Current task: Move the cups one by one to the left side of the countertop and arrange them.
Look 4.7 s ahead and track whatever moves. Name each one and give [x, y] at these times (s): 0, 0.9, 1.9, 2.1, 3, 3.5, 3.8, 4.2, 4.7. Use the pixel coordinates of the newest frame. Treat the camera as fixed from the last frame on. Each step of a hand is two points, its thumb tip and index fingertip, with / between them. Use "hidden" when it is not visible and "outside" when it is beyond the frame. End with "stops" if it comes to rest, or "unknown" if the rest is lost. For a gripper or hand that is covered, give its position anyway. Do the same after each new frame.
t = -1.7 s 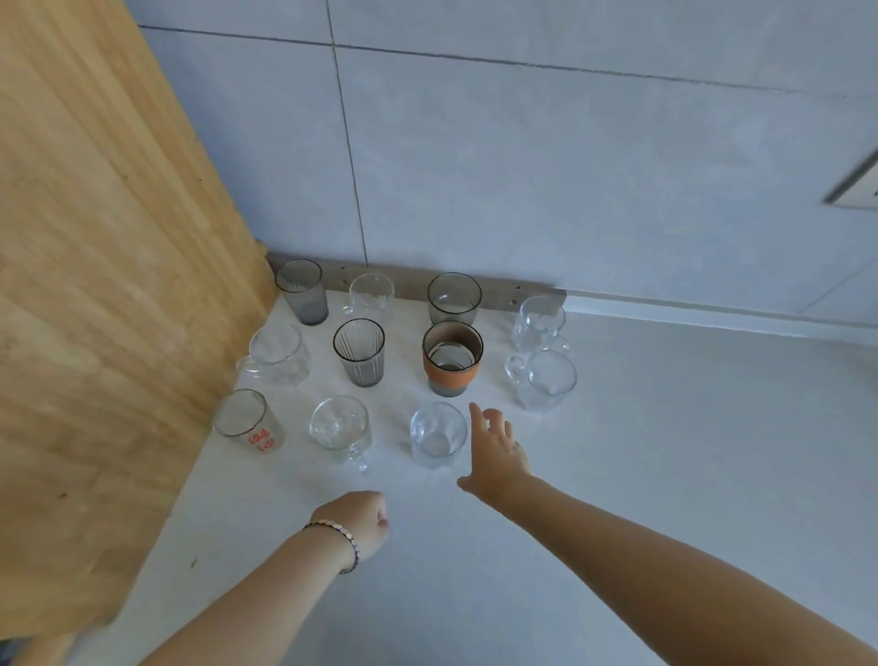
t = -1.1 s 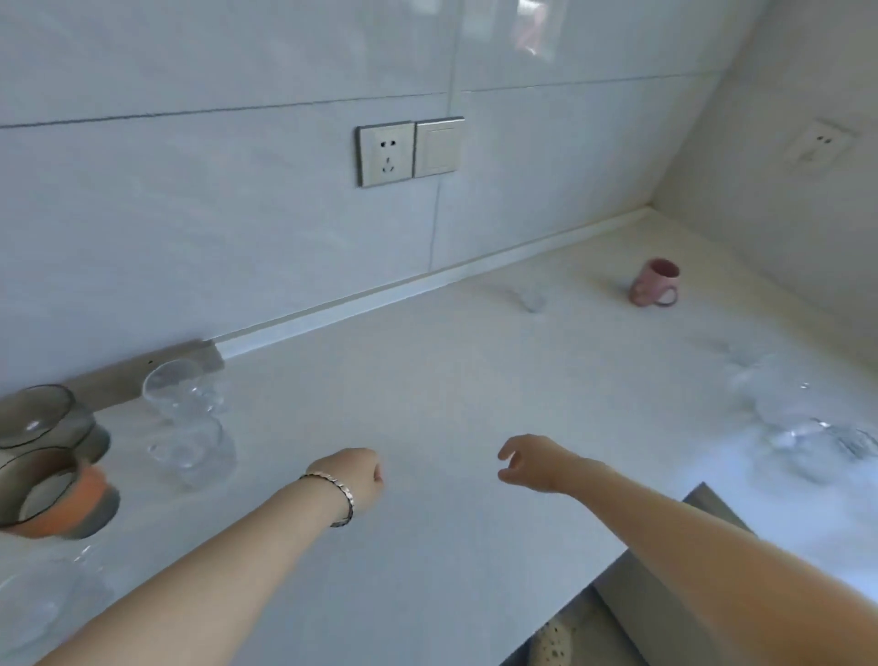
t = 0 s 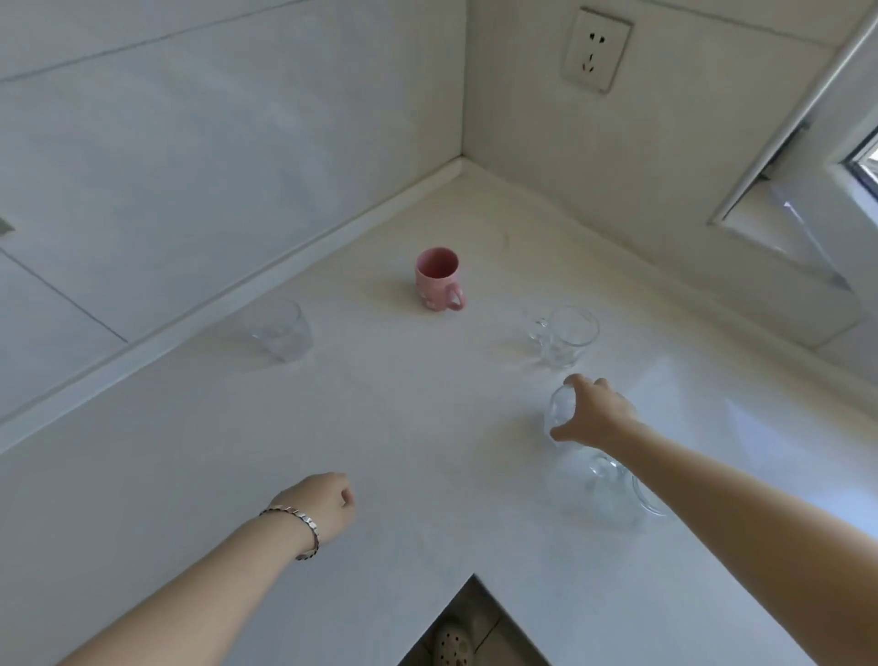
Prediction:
clear glass mug: [564, 415] outside outside stops
clear glass mug: [283, 331] [283, 331] [283, 331] [283, 331] [277, 330] [217, 398] [31, 645] outside hidden
left hand: [347, 495]/[347, 507] outside outside outside [121, 540]/[121, 552] outside outside unknown
right hand: [549, 434]/[566, 384] outside outside outside [260, 349]/[280, 290] [215, 428]/[218, 369] outside/[21, 592] outside unknown

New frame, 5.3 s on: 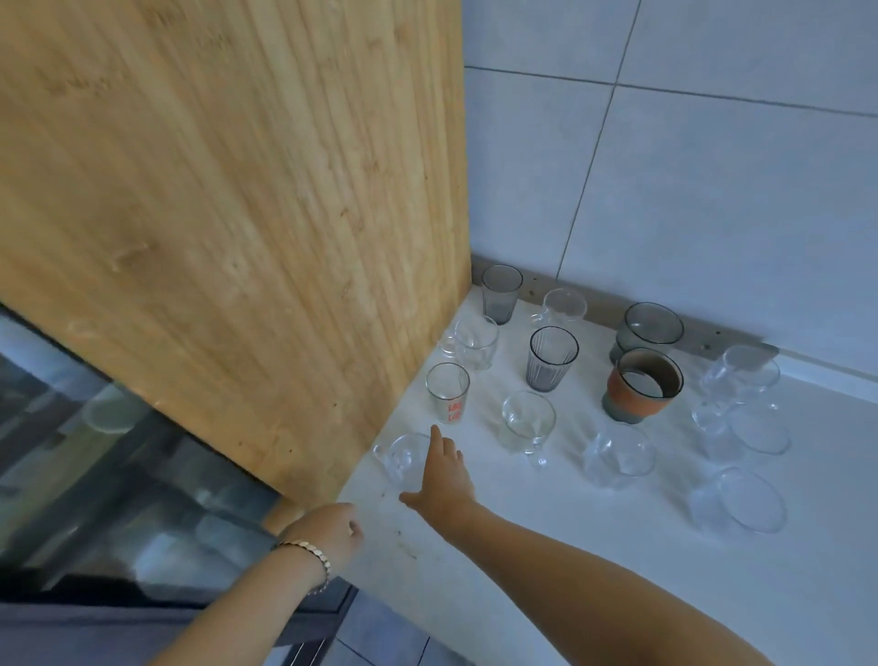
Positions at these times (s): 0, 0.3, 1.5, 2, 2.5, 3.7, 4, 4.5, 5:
glass mug with black logo: hidden hidden hidden hidden hidden [653, 572] [533, 505] [508, 493] [508, 493]
left hand: [351, 520]/[351, 536] [401, 529]/[398, 545] outside outside outside [516, 596]/[522, 620] [475, 579]/[481, 596] [491, 577]/[498, 594] outside
right hand: [399, 495]/[435, 425] [489, 565]/[500, 526] unknown

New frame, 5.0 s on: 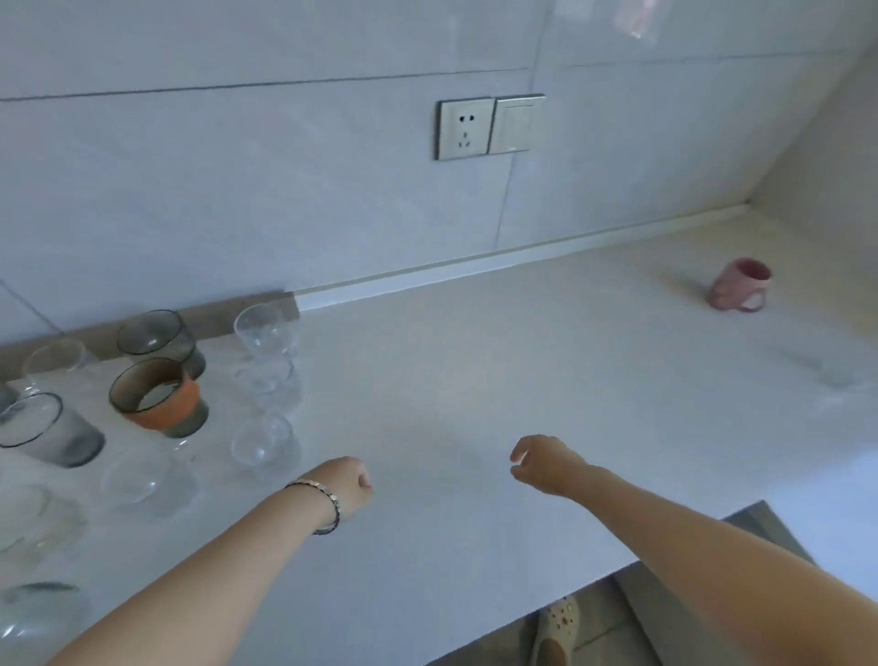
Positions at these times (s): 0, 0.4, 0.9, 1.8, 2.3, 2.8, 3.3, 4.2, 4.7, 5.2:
faceted clear glass mug: [840, 380] [840, 380] [840, 380] [630, 409] [326, 545] [156, 567] [153, 574] stops
left hand: [363, 487]/[362, 496] [601, 387]/[610, 394] [685, 352]/[684, 357] [502, 437]/[513, 444] [138, 650]/[127, 665] outside outside [544, 419]/[556, 416] [626, 344]/[636, 346] [607, 337]/[608, 343]
right hand: [515, 468]/[512, 462] [731, 401]/[718, 397] [855, 367]/[859, 335] [654, 424]/[635, 376] [330, 592]/[310, 512] [140, 624]/[159, 532] [171, 625]/[194, 533] [680, 418]/[672, 410] [763, 297]/[761, 290] [733, 292]/[759, 272]

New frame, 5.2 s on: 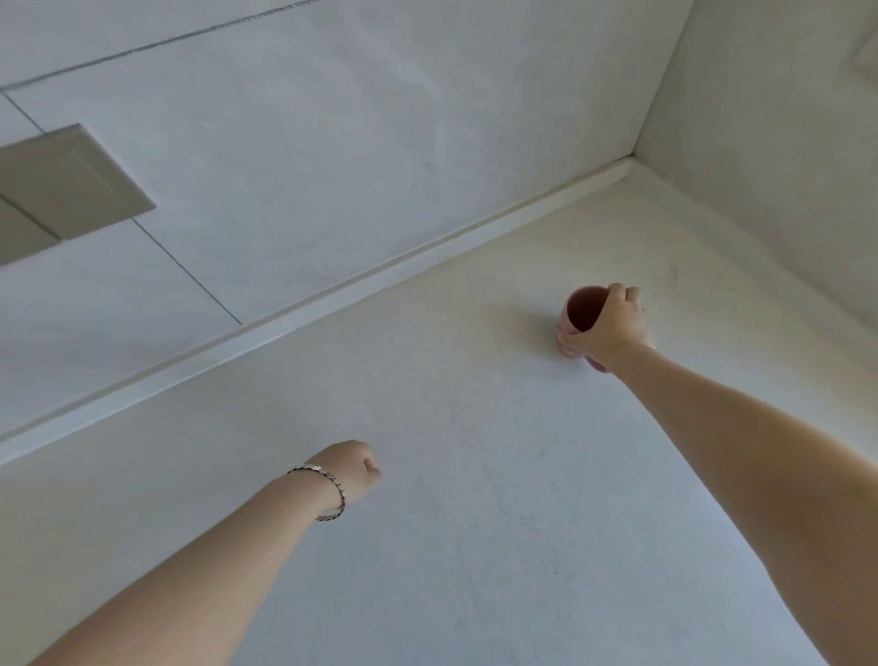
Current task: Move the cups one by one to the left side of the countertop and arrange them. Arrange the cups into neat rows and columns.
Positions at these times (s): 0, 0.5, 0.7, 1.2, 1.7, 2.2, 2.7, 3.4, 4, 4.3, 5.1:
pink ceramic mug: [584, 323] [444, 468] [297, 605] outside outside outside stops
left hand: [369, 462]/[371, 470] [243, 590]/[249, 599] outside outside outside outside outside outside outside outside outside
right hand: [566, 342]/[608, 300] [421, 512]/[449, 424] outside/[288, 555] outside outside outside outside outside outside outside outside

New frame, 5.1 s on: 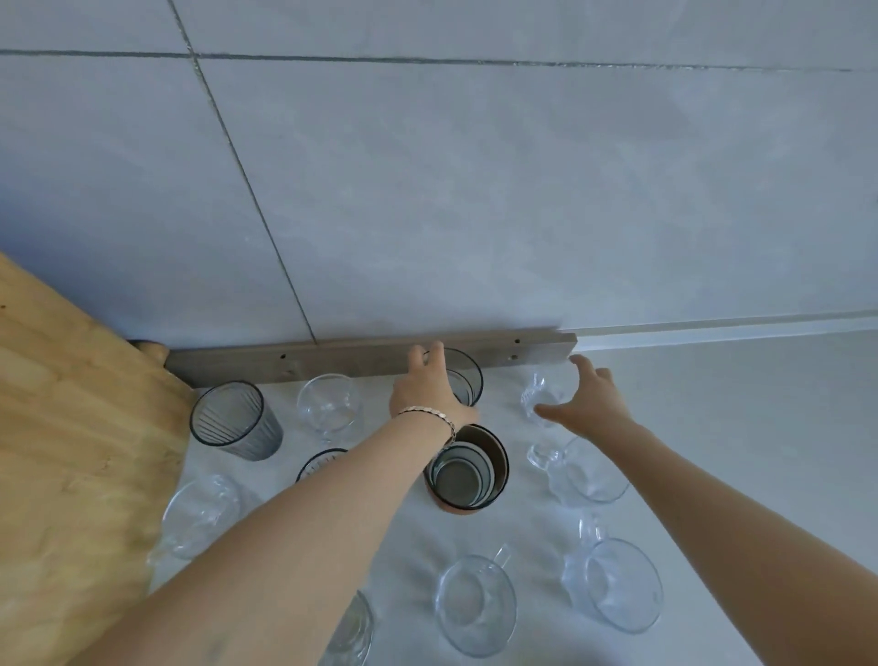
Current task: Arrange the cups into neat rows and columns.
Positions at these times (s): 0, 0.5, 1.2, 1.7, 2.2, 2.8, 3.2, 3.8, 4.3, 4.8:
smoky green glass tumbler: [457, 378] [462, 414] [459, 390] [447, 400] stops
gray ribbed tumbler: [322, 467] [322, 467] [322, 467] [322, 467] [327, 491] [317, 502] [312, 508] [318, 517] stops
glass with orange sleeve: [465, 468] [465, 468] [465, 468] [465, 468] [465, 468] [465, 468] [465, 468] [468, 504] [454, 493] [453, 502]
clear glass mug: [583, 472] [583, 472] [583, 472] [583, 472] [583, 472] [583, 472] [583, 472] [583, 472] [576, 490] [578, 479]
left hand: [473, 411]/[440, 348] [478, 450]/[449, 379] [478, 417]/[442, 352] [359, 453]/[331, 398] [231, 544]/[199, 469] [249, 532]/[182, 497] [256, 527]/[200, 485] [503, 556]/[437, 457] [486, 539]/[433, 455] [485, 548]/[432, 463]
right hand: [537, 409]/[570, 354] [532, 427]/[576, 381] [526, 405]/[566, 357] [495, 414]/[524, 364] [289, 543]/[342, 458] [273, 547]/[336, 455] [272, 557]/[336, 452] [510, 556]/[482, 516] [551, 507]/[600, 457] [549, 490]/[596, 441]

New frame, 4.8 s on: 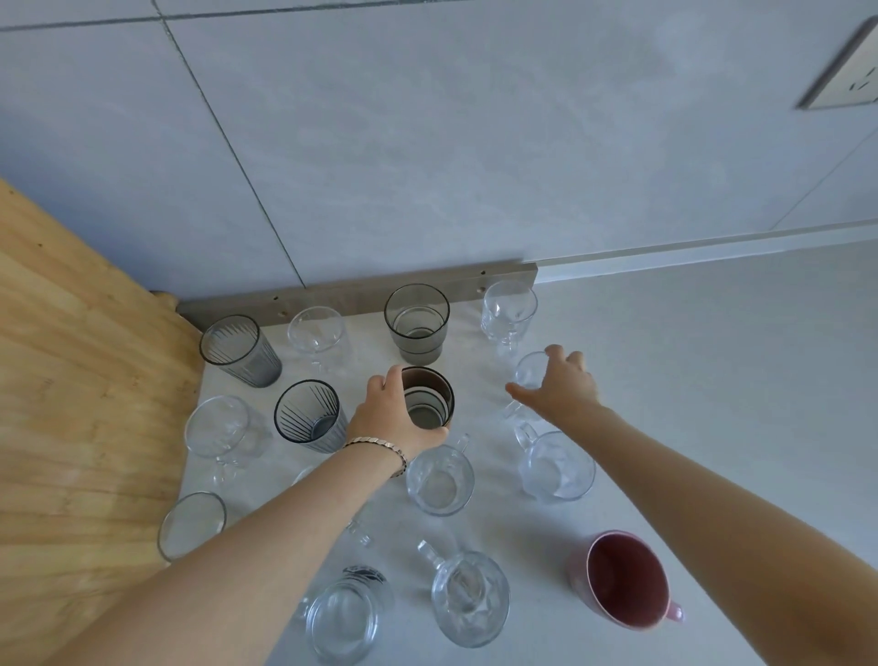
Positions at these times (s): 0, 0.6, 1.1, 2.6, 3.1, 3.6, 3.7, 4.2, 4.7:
clear glass mug: [556, 467] [556, 467] [556, 467] [556, 467] [556, 467] [556, 467] [557, 475] [554, 493] [558, 472]
glass with red lettering: [193, 526] [193, 526] [193, 526] [200, 555] [208, 543] stops
yellowish clear glass mug: [322, 492] [322, 492] [322, 492] [305, 520] [305, 526] [313, 526] stops
left hand: [448, 429]/[404, 370] [460, 422]/[409, 360] [382, 448]/[346, 381] [224, 581]/[212, 502] [228, 573]/[211, 492] [473, 500]/[413, 445] [481, 492]/[420, 443] [438, 521]/[470, 468] [463, 510]/[417, 450]
right hand: [506, 387]/[549, 348] [516, 424]/[514, 352] [518, 420]/[525, 346] [291, 565]/[320, 462] [290, 575]/[323, 465] [532, 485]/[585, 421] [533, 502]/[571, 429] [542, 535]/[541, 451] [541, 514]/[573, 425]

